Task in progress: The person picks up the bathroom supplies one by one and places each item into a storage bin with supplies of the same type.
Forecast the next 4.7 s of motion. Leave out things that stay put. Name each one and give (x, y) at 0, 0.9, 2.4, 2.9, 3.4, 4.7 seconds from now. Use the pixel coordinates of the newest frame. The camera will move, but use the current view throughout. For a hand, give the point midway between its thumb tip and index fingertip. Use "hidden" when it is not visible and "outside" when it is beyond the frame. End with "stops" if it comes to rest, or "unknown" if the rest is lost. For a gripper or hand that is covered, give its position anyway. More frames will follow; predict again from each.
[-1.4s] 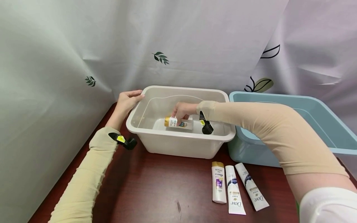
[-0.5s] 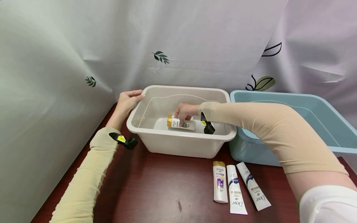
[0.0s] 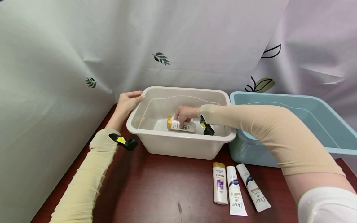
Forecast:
right hand: (175, 125) (174, 126) (175, 125) (172, 121) (173, 117) (174, 111)

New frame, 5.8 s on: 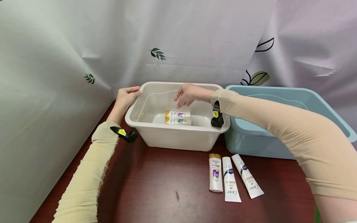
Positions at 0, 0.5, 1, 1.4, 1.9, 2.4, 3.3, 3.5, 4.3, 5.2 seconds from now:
right hand: (173, 104) (175, 105) (178, 105) (180, 105) (181, 107) (181, 109) (183, 110) (184, 111) (188, 115) (190, 121)

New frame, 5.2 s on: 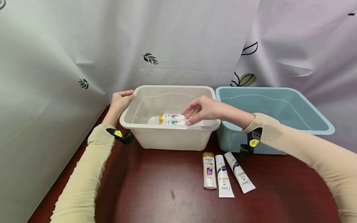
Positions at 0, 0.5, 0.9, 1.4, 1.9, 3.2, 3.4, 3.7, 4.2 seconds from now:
right hand: (182, 120) (185, 122) (187, 125) (191, 127) (193, 131) (200, 141) (201, 143) (203, 147) (205, 151)

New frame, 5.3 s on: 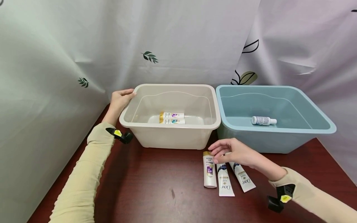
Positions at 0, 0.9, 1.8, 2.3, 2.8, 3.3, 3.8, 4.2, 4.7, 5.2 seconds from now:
white gold-capped bottle with purple label: (209, 169) (209, 169) (209, 169) (209, 169) (209, 169) (206, 171) (204, 172) (203, 172) stops
right hand: (211, 158) (214, 162) (216, 163) (214, 164) (211, 164) (207, 165) (204, 166) (202, 166) (199, 170) (198, 172)

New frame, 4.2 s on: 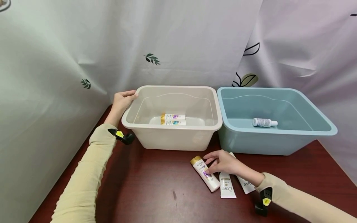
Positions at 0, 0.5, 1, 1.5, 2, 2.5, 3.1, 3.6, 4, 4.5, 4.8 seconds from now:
right hand: (203, 168) (200, 171) (199, 173) (198, 175) (199, 176) (199, 176) (198, 175) (198, 174) (198, 173) stops

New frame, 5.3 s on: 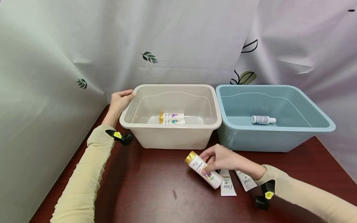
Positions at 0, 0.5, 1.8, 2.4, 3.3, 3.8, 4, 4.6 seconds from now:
white gold-capped bottle with purple label: (204, 170) (204, 168) (202, 159) (201, 154) (200, 149) (199, 147) (199, 146) (199, 141)
right hand: (199, 170) (199, 168) (197, 157) (196, 153) (195, 147) (195, 145) (194, 143) (194, 138)

